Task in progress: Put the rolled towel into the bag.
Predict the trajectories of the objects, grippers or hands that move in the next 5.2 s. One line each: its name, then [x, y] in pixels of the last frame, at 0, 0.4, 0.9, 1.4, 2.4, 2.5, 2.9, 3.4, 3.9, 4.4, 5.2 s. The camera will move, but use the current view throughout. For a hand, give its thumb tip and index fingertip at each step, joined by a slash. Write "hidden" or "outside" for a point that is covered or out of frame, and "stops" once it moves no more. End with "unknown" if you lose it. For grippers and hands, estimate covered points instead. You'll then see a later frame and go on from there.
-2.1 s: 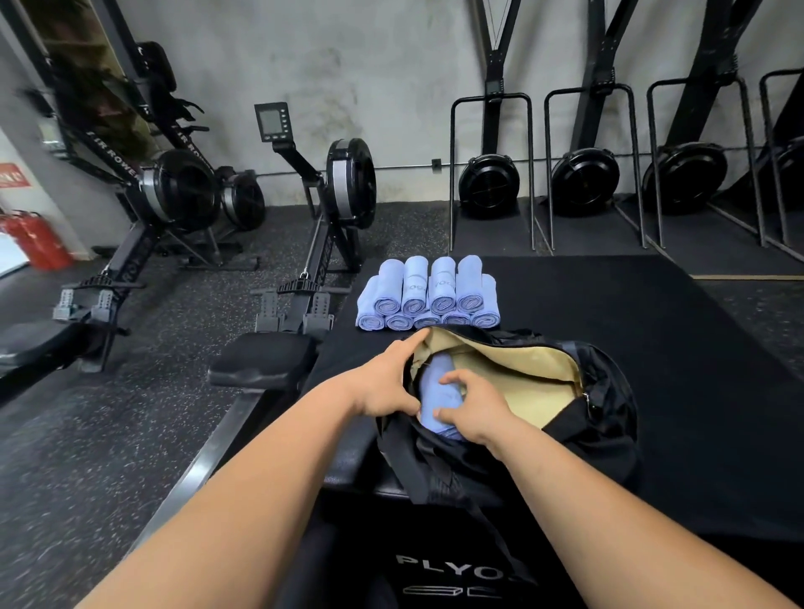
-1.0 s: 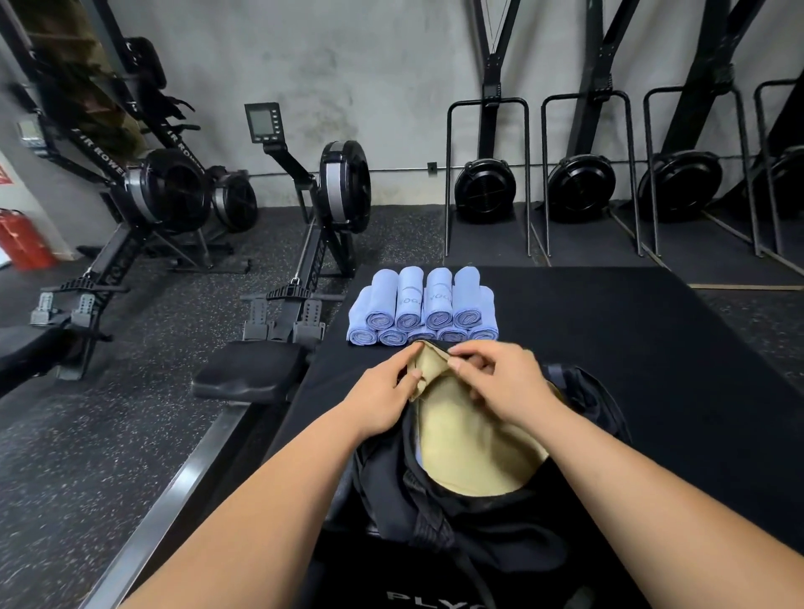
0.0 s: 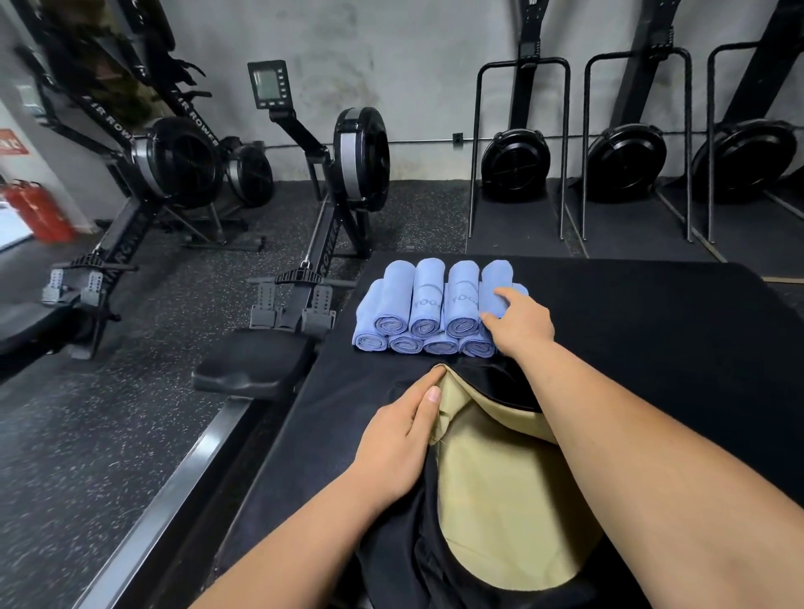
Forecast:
black duffel bag with tan lining: [496, 502] [505, 509] [531, 551] [528, 553] [536, 530] [535, 529] [533, 527] [529, 526] [516, 524] [509, 505] [522, 523]
rolled blue towel: [495, 289] [510, 293] [551, 388] [514, 535] [460, 474] [460, 475] [455, 465] [460, 481] stops
rolled blue towel: [520, 294] [520, 294] [520, 294] [520, 294] [520, 294] [520, 294] [520, 294] [520, 294] [520, 294] [514, 313] [541, 303]
left hand: [431, 389]/[440, 364] [445, 400]/[444, 357] [470, 504]/[446, 377] [443, 491]/[445, 390] [425, 481]/[427, 382] [429, 477]/[428, 381] [423, 437]/[429, 374] [441, 428]/[455, 364] [461, 391]/[467, 356] [471, 401]/[465, 353] [481, 410]/[476, 355]
right hand: [483, 312]/[496, 290] [518, 311]/[525, 283] [597, 433]/[589, 380] [585, 567]/[556, 509] [467, 522]/[470, 479] [466, 506]/[474, 477] [466, 504]/[468, 445] [472, 496]/[466, 454] [539, 356]/[538, 341] [510, 334]/[521, 306] [558, 331]/[559, 286]

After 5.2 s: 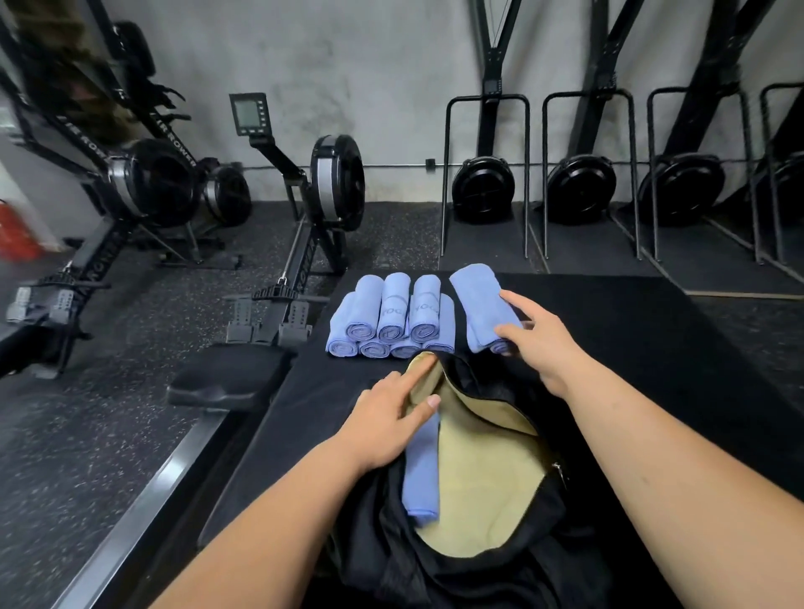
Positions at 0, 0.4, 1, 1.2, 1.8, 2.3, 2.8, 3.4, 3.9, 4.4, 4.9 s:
black duffel bag with tan lining: [467, 490] [480, 518] [476, 536] [474, 524] [471, 511] [472, 509] [470, 509] [457, 497] [441, 474] [436, 462] [446, 469]
rolled blue towel: [486, 308] [505, 374] [496, 461] [483, 439] [461, 457] [457, 455] [455, 460] [461, 471] stops
left hand: [433, 397]/[431, 351] [431, 456]/[429, 384] [427, 486]/[422, 407] [427, 483]/[424, 406] [427, 480]/[424, 408] [413, 469]/[406, 399] [419, 448]/[416, 384] [425, 370]/[428, 342] [418, 375]/[428, 353] [420, 378]/[428, 354] [424, 371]/[427, 347]
right hand: [500, 331]/[501, 293] [534, 412]/[524, 359] [518, 492]/[505, 444] [511, 474]/[494, 427] [458, 498]/[467, 446] [460, 476]/[471, 422] [452, 480]/[456, 433] [458, 332]/[451, 312] [415, 321]/[422, 303] [417, 322]/[426, 310] [445, 321]/[450, 303]

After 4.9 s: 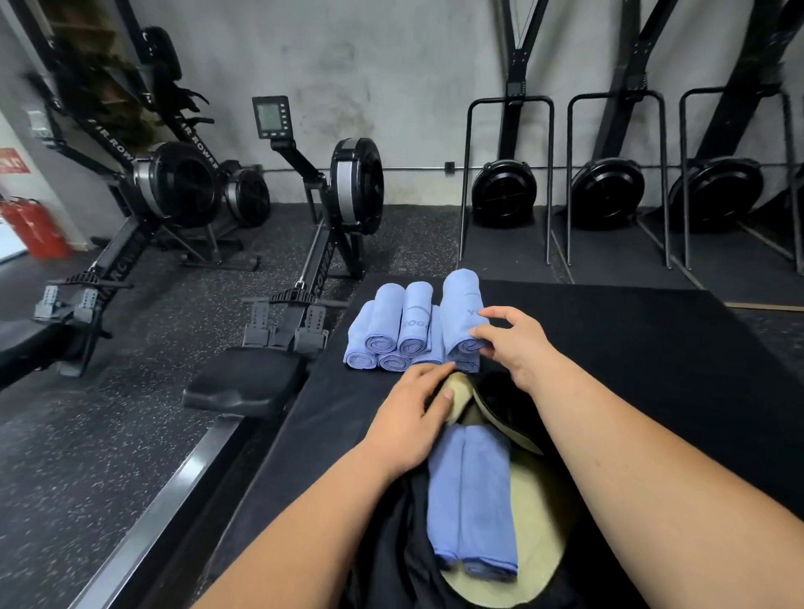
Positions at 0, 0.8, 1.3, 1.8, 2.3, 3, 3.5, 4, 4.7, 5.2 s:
black duffel bag with tan lining: [475, 505] outside outside [518, 566] [505, 537] [496, 530] [499, 534] [486, 520] stops
rolled blue towel: [486, 500] [486, 500] [486, 500] [486, 500] [486, 500] [490, 514] stops
rolled blue towel: [462, 313] [554, 445] [583, 540] [579, 541] [534, 476] [535, 508] [541, 517] stops
rolled blue towel: [466, 359] [466, 359] [466, 359] [466, 359] [466, 359] [466, 359] [466, 359] [466, 359] [464, 335] [478, 309]
left hand: [451, 392]/[454, 365] [546, 454]/[521, 407] [484, 490]/[517, 463] [484, 448]/[515, 409] [489, 465]/[519, 403] [499, 536]/[516, 430] [514, 485]/[522, 420] [461, 363]/[448, 339] [430, 355]/[429, 345] [432, 332]/[437, 317]
right hand: [472, 337]/[478, 317] [573, 447]/[581, 454] [577, 522]/[583, 519] [568, 508]/[590, 520] [536, 493]/[550, 484] [531, 507]/[552, 505] [555, 433]/[569, 466] [494, 358]/[489, 355] [461, 362]/[456, 355] [477, 332]/[482, 318]

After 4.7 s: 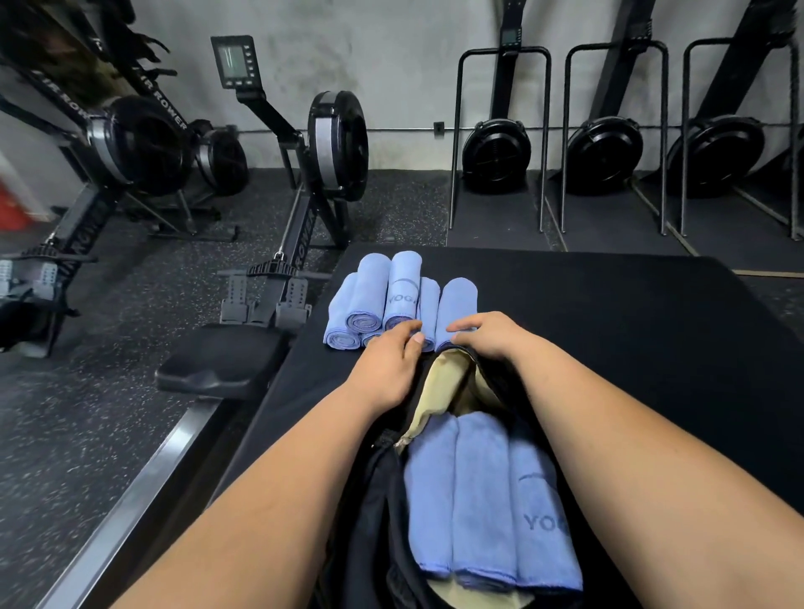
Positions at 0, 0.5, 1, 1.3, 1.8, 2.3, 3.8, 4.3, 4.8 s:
black duffel bag with tan lining: [459, 502] [459, 502] [459, 502] [459, 502] [459, 502] [476, 495] [478, 496] [486, 485] [479, 490]
rolled blue towel: [456, 311] [472, 282] [529, 292] [570, 413] [657, 516] [713, 545] [640, 584] [594, 486] [620, 497]
left hand: [418, 334]/[417, 323] [420, 309]/[426, 292] [512, 313]/[510, 336] [545, 433]/[547, 398] [609, 530]/[641, 522] [602, 586]/[594, 541] [543, 460]/[558, 408] [554, 436]/[586, 367] [555, 522]/[544, 412]
right hand: [452, 341]/[447, 333] [471, 309]/[476, 293] [526, 370]/[540, 350] [620, 430]/[623, 446] [674, 522]/[652, 505] [720, 534]/[721, 535] [632, 553]/[663, 561] [598, 460]/[588, 454] [644, 496]/[645, 461]

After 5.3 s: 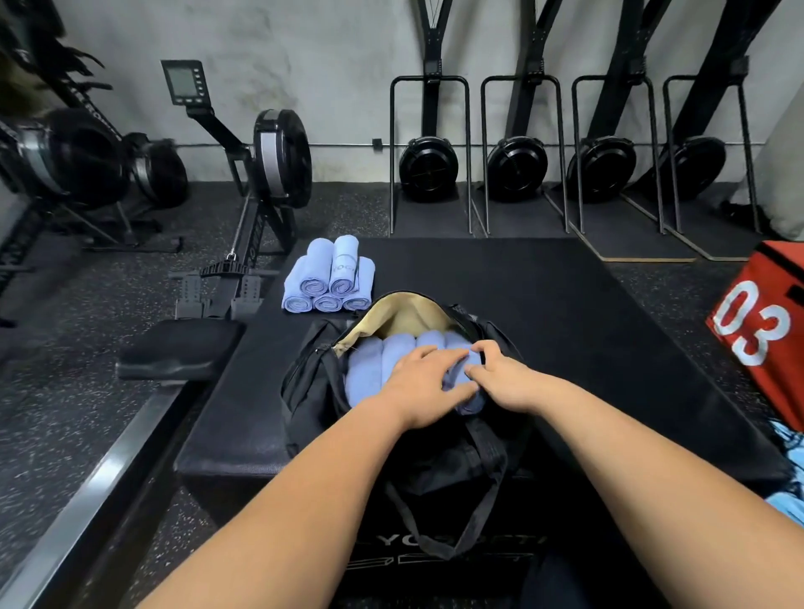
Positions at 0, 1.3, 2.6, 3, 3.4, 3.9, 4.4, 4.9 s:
rolled blue towel: [344, 265] [344, 265] [340, 257] [339, 259] [328, 243] [337, 264] [401, 333] [380, 362]
left hand: [471, 386]/[463, 352] [346, 379]/[351, 342] [324, 292]/[308, 272] [322, 298]/[313, 278] [313, 256]/[310, 259] [327, 286]/[320, 265] [334, 361]/[334, 344] [320, 375]/[325, 315]
right hand: [472, 368]/[477, 349] [431, 391]/[420, 348] [337, 284]/[334, 264] [329, 285]/[331, 271] [325, 263]/[328, 250] [338, 265]/[358, 273] [409, 331]/[424, 335] [374, 349]/[401, 352]

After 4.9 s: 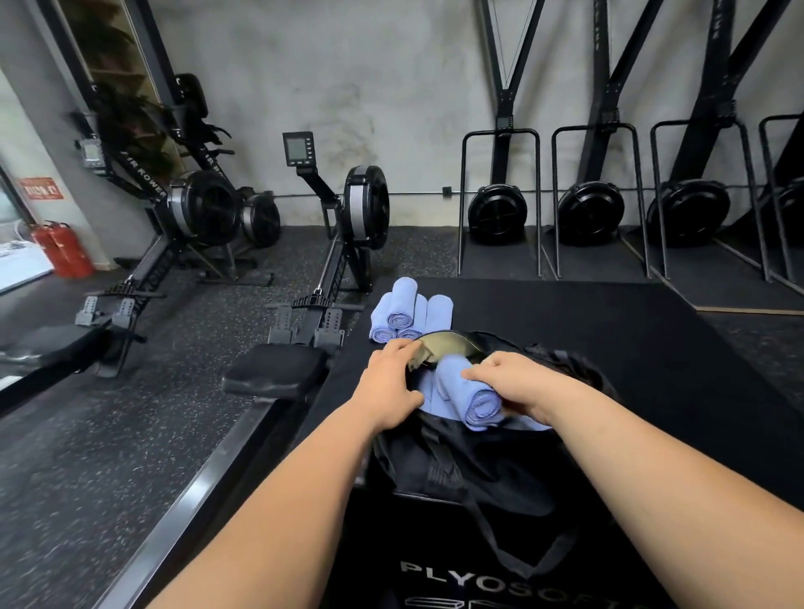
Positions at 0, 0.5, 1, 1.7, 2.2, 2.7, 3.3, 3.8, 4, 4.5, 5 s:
black duffel bag with tan lining: [492, 433] [495, 412] [499, 416] [481, 452] [485, 461] [484, 460] [484, 451] [487, 441] [490, 443] [493, 429] [494, 421]
rolled blue towel: [469, 390] [429, 375] [434, 381] [440, 384] stops
rolled blue towel: [402, 303] [402, 303] [402, 303] [402, 303] [401, 299] [407, 294] [478, 308] [512, 366] [510, 375] [501, 366] [472, 383]
left hand: [413, 398]/[418, 345] [405, 393]/[417, 341] [431, 403]/[422, 337] [440, 396]/[419, 339] [441, 405]/[421, 344] [443, 406]/[423, 346] [458, 402]/[438, 329] [441, 385]/[447, 339] [433, 374]/[442, 327] [438, 356]/[443, 307] [441, 374]/[446, 321]
right hand: [465, 377]/[492, 381] [423, 376]/[447, 372] [428, 397]/[429, 378] [413, 316]/[410, 301] [388, 316]/[390, 304] [406, 293]/[412, 287] [491, 332]/[504, 310] [535, 394]/[550, 367] [531, 402]/[547, 374] [520, 418]/[513, 390] [458, 414]/[485, 404]

